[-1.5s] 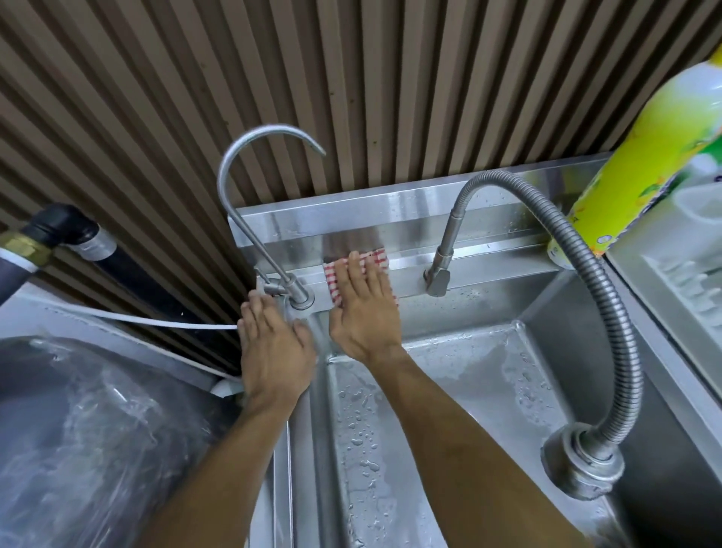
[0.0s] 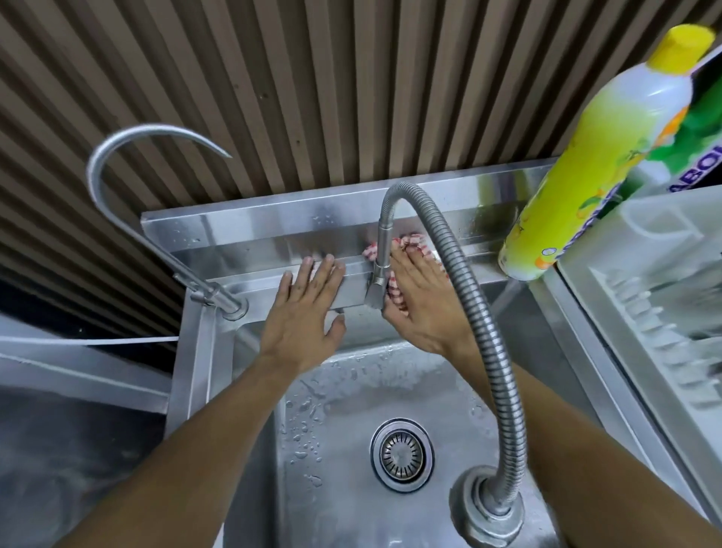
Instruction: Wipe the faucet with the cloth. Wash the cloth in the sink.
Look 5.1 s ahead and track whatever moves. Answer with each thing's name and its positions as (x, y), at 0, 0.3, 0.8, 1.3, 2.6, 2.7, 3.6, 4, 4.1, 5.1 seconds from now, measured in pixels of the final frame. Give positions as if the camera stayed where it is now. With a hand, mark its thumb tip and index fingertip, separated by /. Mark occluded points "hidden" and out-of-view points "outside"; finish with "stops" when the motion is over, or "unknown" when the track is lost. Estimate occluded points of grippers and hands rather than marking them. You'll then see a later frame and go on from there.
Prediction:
red and white checkered cloth: (404, 262) (420, 261) (418, 258) (417, 269) (374, 303) (374, 308) (253, 428) (272, 438) (278, 441) (342, 473)
left hand: (339, 317)/(337, 266) (342, 323)/(344, 270) (344, 327)/(347, 270) (342, 330)/(351, 274) (309, 308)/(328, 282) (309, 308)/(326, 281) (312, 302)/(328, 279) (315, 318)/(327, 280) (312, 335)/(323, 284) (339, 409)/(351, 435)
right hand: (384, 297)/(393, 253) (389, 286)/(398, 249) (391, 297)/(392, 266) (402, 306)/(410, 272) (355, 317)/(383, 292) (360, 317)/(383, 289) (248, 424)/(255, 416) (251, 495)/(254, 477) (251, 540)/(240, 536) (365, 455)/(336, 452)

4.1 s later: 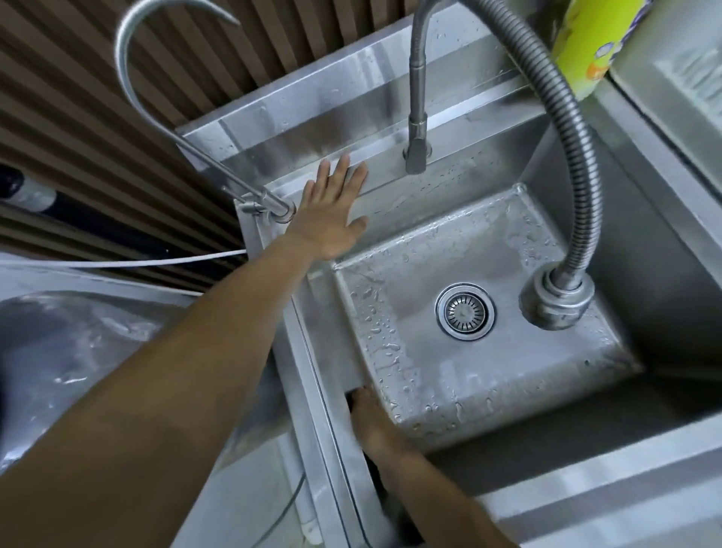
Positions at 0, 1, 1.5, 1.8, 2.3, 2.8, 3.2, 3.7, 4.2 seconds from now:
red and white checkered cloth: (358, 310) (423, 314) (386, 291) (402, 302) (404, 352) (436, 346) (414, 306) (419, 327) hidden
left hand: (362, 217)/(360, 165) (409, 262)/(422, 288) (382, 260)/(410, 293) (411, 291)/(413, 293) (443, 338)/(433, 356) (437, 308)/(443, 285) (413, 337)/(413, 326) (419, 366)/(416, 354) (433, 310)/(450, 283)
right hand: (358, 386)/(346, 389) (441, 293)/(413, 301) (391, 335)/(369, 298) (407, 338)/(410, 295) (445, 319)/(434, 310) (428, 356)/(438, 346) (449, 329)/(435, 273) (435, 325)/(437, 308) (439, 344)/(442, 348)

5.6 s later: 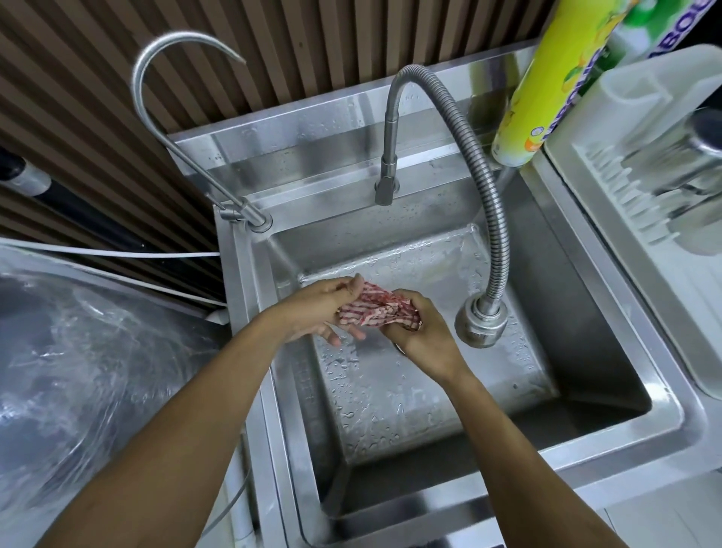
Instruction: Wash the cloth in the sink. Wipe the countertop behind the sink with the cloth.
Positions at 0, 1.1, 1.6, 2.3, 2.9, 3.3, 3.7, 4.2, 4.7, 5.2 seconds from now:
red and white checkered cloth: (377, 307) (294, 187) (319, 183) (323, 92) (253, 154) (231, 185) (236, 172) (296, 173) (302, 191) (401, 289)
left hand: (367, 279)/(371, 295) (257, 249)/(241, 234) (257, 257)/(244, 226) (255, 236)/(225, 220) (256, 237)/(234, 216) (253, 251)/(235, 221) (257, 241)/(226, 211) (266, 236)/(224, 207) (264, 239)/(225, 210) (306, 284)/(270, 254)
right hand: (380, 322)/(389, 295) (294, 198)/(326, 166) (302, 215)/(307, 182) (321, 110)/(326, 78) (268, 186)/(235, 156) (264, 204)/(231, 202) (267, 193)/(233, 183) (287, 206)/(283, 173) (291, 214)/(295, 190) (419, 252)/(406, 277)

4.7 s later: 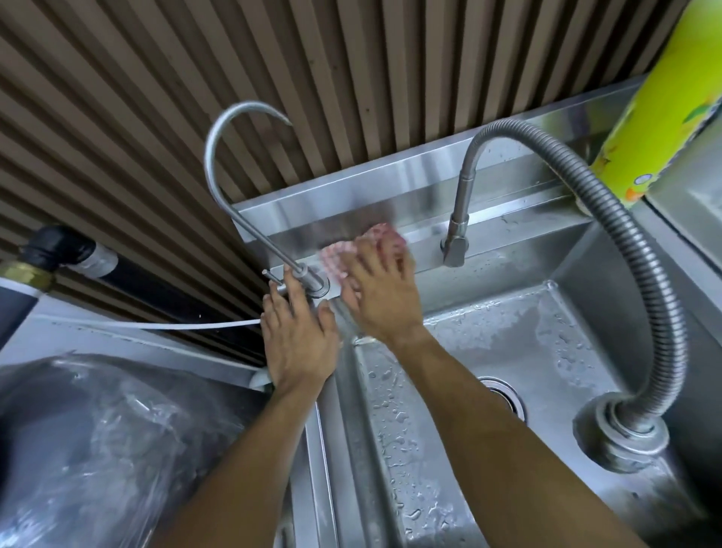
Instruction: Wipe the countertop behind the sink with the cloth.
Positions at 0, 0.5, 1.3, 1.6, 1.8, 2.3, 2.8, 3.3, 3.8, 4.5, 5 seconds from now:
red and white checkered cloth: (361, 253) (478, 365) (460, 215) (493, 208) (527, 202) (524, 213) (507, 141) (526, 142) (498, 193) (528, 210) (519, 207)
left hand: (320, 305)/(283, 275) (366, 357)/(326, 321) (427, 277)/(418, 226) (429, 277)/(420, 226) (432, 278)/(422, 225) (435, 282)/(426, 225) (415, 188)/(437, 156) (403, 197)/(436, 164) (413, 207)/(435, 172) (433, 265)/(433, 233) (434, 265)/(437, 238)
right hand: (350, 278)/(353, 252) (498, 321)/(483, 350) (473, 259)/(448, 223) (486, 237)/(478, 203) (510, 225)/(527, 201) (556, 191)/(526, 202) (506, 177)/(504, 134) (501, 167)/(522, 137) (485, 219)/(494, 199) (505, 238)/(509, 197) (498, 232)/(500, 197)

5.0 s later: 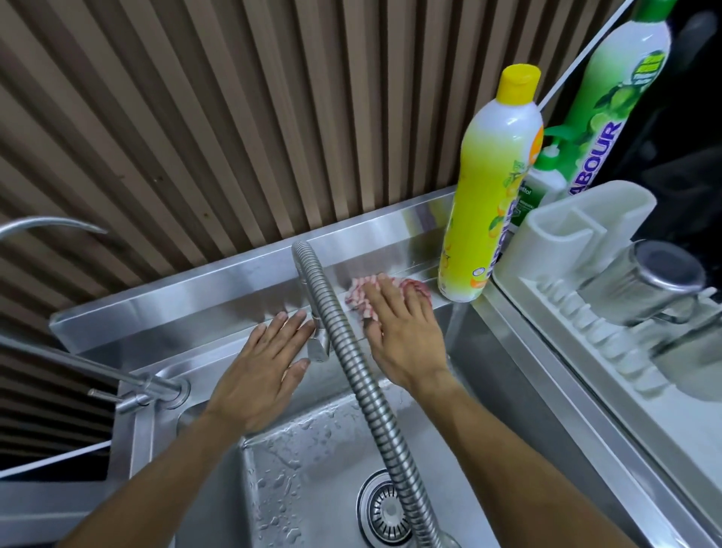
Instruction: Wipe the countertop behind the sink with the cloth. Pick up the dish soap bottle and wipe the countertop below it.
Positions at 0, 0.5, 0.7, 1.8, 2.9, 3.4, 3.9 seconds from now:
red and white checkered cloth: (384, 295) (369, 315) (367, 305) (463, 266) (464, 267) (385, 297) (459, 265)
yellow dish soap bottle: (489, 190) (489, 190) (489, 190) (654, 219) (630, 243) (623, 253) (587, 296)
left hand: (305, 359)/(312, 327) (360, 364)/(334, 387) (409, 321)/(393, 294) (493, 290)/(490, 262) (489, 279)/(483, 252) (424, 320)/(402, 283) (478, 279)/(473, 249)
right hand: (366, 320)/(369, 284) (474, 269)/(512, 243) (464, 227)/(538, 188) (588, 248)/(625, 214) (580, 267)/(595, 245) (582, 279)/(599, 257) (564, 312)/(559, 275)

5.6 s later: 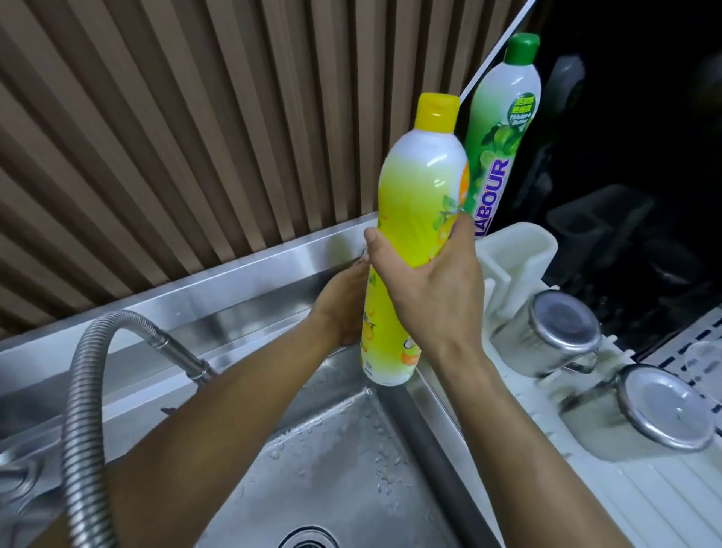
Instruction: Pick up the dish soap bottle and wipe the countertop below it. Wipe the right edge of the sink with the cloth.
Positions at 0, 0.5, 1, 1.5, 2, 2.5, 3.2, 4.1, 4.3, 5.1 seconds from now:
red and white checkered cloth: hidden (320, 322) (271, 356) (270, 363) (271, 366) (311, 422) (410, 360) (508, 505) (466, 445) outside
yellow dish soap bottle: (414, 240) (495, 200) (361, 226) (365, 221) (362, 228) stops
right hand: (372, 229)/(424, 213) (452, 192)/(483, 179) (323, 245)/(369, 209) (326, 285)/(382, 237) (343, 411)/(336, 409) (317, 428)/(313, 412) (386, 392)/(395, 337) outside/(495, 482) (446, 476)/(451, 416) outside

